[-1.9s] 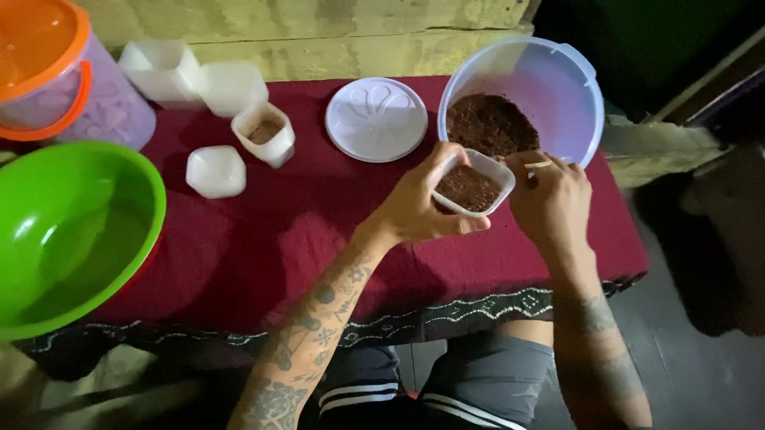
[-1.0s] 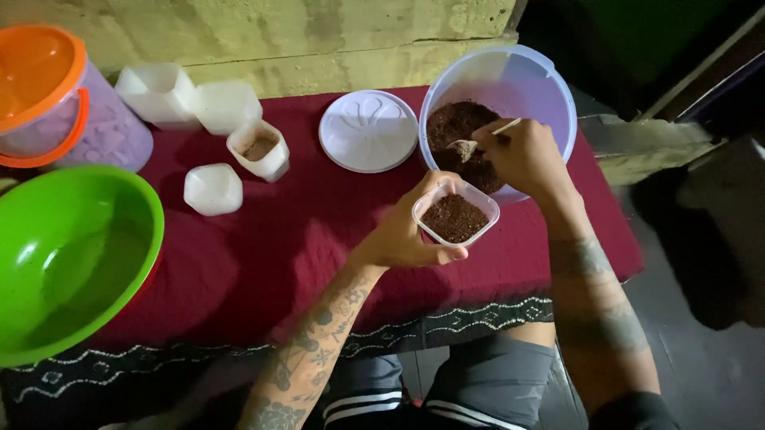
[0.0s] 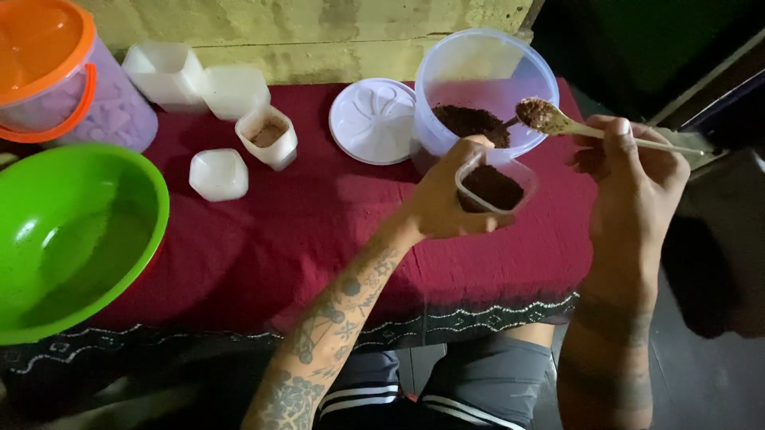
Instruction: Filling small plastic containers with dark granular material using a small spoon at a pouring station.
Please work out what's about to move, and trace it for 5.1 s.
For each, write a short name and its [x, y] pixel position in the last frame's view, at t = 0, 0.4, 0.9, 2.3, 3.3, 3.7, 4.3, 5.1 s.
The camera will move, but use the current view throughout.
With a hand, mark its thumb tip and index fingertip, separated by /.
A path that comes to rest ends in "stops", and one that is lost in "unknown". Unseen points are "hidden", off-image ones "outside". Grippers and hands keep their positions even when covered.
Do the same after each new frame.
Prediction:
small clear square container of dark granules: [495, 186] [486, 194] [456, 197] [364, 229] [363, 230] [357, 231] [356, 228] [379, 279]
small wooden spoon: [588, 131] [576, 138] [512, 177] [397, 234] [389, 221] [389, 218] [377, 223] [412, 278]
left hand: [504, 223]/[495, 153] [490, 234]/[491, 163] [468, 231]/[454, 174] [363, 258]/[349, 206] [360, 260]/[349, 206] [360, 258]/[334, 194] [369, 265]/[337, 193] [366, 300]/[395, 254]
right hand: [615, 119]/[591, 122] [602, 125]/[578, 130] [531, 169]/[518, 171] [410, 226]/[409, 231] [401, 210]/[397, 221] [403, 209]/[396, 218] [387, 215]/[382, 222] [425, 277]/[418, 283]

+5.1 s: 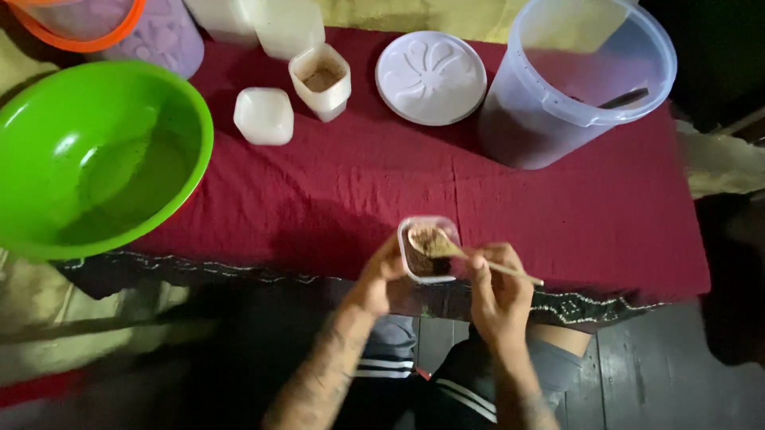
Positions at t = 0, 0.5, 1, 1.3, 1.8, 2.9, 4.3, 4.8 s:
small clear square container of dark granules: [429, 248] [395, 141] [412, 98] [403, 95] [408, 92] [400, 89] [403, 91] [408, 90]
small wooden spoon: [464, 253] [442, 134] [449, 84] [454, 89] [437, 89] [426, 91] [440, 95] [443, 95]
left hand: [416, 269]/[447, 224] [381, 99]/[411, 120] [399, 59]/[423, 76] [387, 66]/[412, 69] [383, 70]/[407, 71] [370, 80]/[401, 87] [381, 53]/[411, 80] [381, 71]/[406, 71]
right hand: [478, 254]/[469, 259] [456, 126]/[447, 133] [463, 72]/[453, 85] [470, 83]/[457, 93] [449, 86]/[443, 94] [426, 96]/[423, 96] [446, 94]/[440, 95] [449, 92]/[444, 93]

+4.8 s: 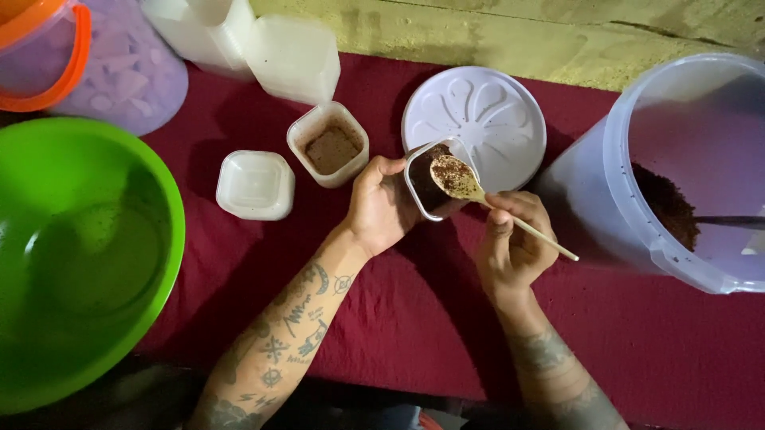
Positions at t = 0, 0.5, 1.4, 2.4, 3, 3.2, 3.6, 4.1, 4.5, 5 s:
small clear square container of dark granules: [441, 178] [441, 183] [441, 181] [434, 184] [433, 181] [434, 186] [430, 182] [435, 183] [422, 181] [427, 178]
small wooden spoon: [491, 205] [491, 204] [467, 207] [494, 211] [486, 212] [474, 209] [502, 209] [487, 208] [474, 210] [483, 213]
left hand: [406, 154]/[440, 150] [413, 142]/[448, 146] [414, 145]/[451, 153] [390, 140]/[452, 149] [400, 153]/[438, 145] [401, 149]/[440, 147] [405, 156]/[435, 155] [401, 147]/[435, 146] [400, 142]/[436, 149] [389, 143]/[437, 152]
right hand: [502, 209]/[491, 198] [499, 208]/[491, 196] [465, 214]/[462, 199] [488, 213]/[486, 203] [475, 210]/[476, 209] [460, 202]/[464, 205] [501, 198]/[492, 201] [482, 199]/[478, 202] [469, 212]/[467, 203] [478, 215]/[474, 205]

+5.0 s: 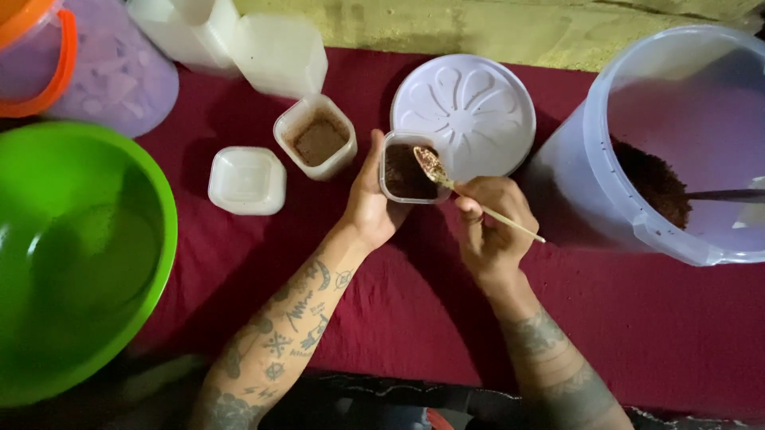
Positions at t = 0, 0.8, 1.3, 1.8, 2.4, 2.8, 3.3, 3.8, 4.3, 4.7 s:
small clear square container of dark granules: [415, 167] [421, 173] [419, 176] [423, 172] [426, 173] [438, 306] [454, 403] outside outside outside
small wooden spoon: [467, 197] [468, 194] [462, 195] [463, 201] [484, 210] [526, 357] outside outside outside outside
left hand: [375, 133]/[424, 141] [384, 130]/[426, 136] [400, 148]/[421, 142] [392, 131]/[428, 132] [399, 144]/[419, 153] [394, 307]/[428, 275] [406, 384]/[457, 356] outside/[397, 413] outside outside
right hand: [462, 199]/[459, 190] [459, 191]/[459, 182] [457, 193]/[454, 186] [455, 202]/[452, 192] [495, 204]/[477, 198] [548, 359]/[535, 360] outside outside outside outside

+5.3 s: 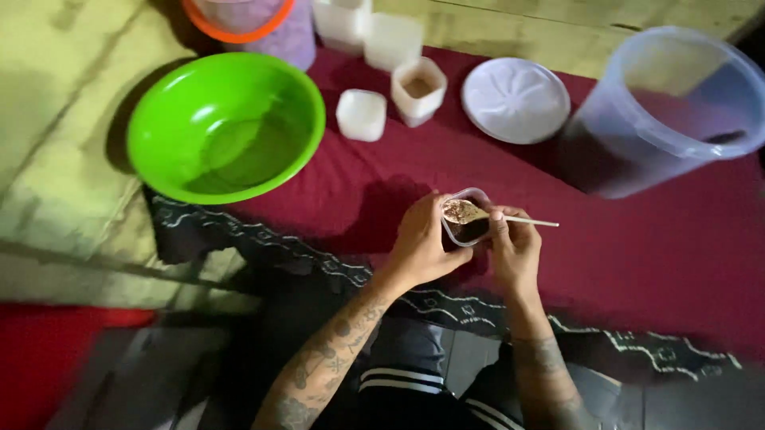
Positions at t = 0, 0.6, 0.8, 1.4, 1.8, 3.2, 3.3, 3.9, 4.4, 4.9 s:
small clear square container of dark granules: [467, 217] [482, 195] [480, 194] [536, 204] [528, 207] [502, 221] [506, 212] [419, 126] [392, 115] [446, 169]
small wooden spoon: [489, 215] [506, 193] [503, 194] [562, 209] [553, 209] [530, 219] [535, 212] [439, 114] [408, 99] [468, 161]
stack of white square containers with brown residue: [418, 91] [418, 91] [417, 90] [460, 104] [364, 74] [361, 89] stops
stack of small white square lids: [361, 115] [361, 115] [361, 115] [361, 115] [361, 115] [332, 64] [332, 69] stops
left hand: [470, 249]/[451, 199] [393, 108]/[378, 71] [404, 111]/[391, 48] [452, 120]/[467, 85] [364, 84]/[359, 43] [318, 54]/[336, 48] [323, 50]/[326, 37] [307, 46]/[313, 38] [322, 78]/[321, 57] [447, 196]/[413, 113]
right hand: [500, 212]/[494, 214] [510, 187]/[508, 186] [510, 192]/[509, 193] [572, 210]/[566, 208] [562, 205]/[557, 207] [534, 217]/[533, 211] [538, 209]/[537, 210] [439, 103]/[429, 115] [409, 91]/[406, 97] [473, 155]/[470, 158]

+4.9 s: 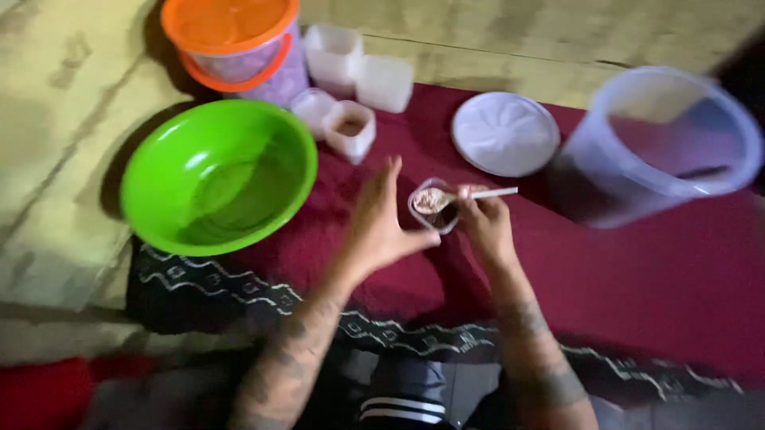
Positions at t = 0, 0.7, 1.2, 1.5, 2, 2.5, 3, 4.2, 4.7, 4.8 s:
small clear square container of dark granules: [435, 205] [485, 262] [484, 259] [486, 257] [486, 252] [487, 251] [488, 252] [463, 187] [464, 181] [464, 180]
small wooden spoon: [457, 197] [505, 266] [510, 268] [512, 265] [514, 255] [515, 254] [516, 254] [488, 187] stops
left hand: [435, 241]/[398, 160] [500, 289]/[485, 225] [496, 288]/[481, 225] [494, 288]/[481, 225] [495, 282]/[481, 222] [495, 279]/[481, 220] [497, 281]/[481, 221] [480, 203]/[457, 152] [482, 182]/[459, 146] [483, 179]/[459, 145]
right hand: [461, 192]/[459, 194] [502, 262]/[509, 264] [511, 263]/[514, 264] [511, 262]/[512, 264] [517, 248]/[517, 250] [517, 248]/[516, 251] [518, 247]/[515, 253] [486, 183]/[485, 183] [490, 191]/[487, 188] [489, 193]/[488, 188]

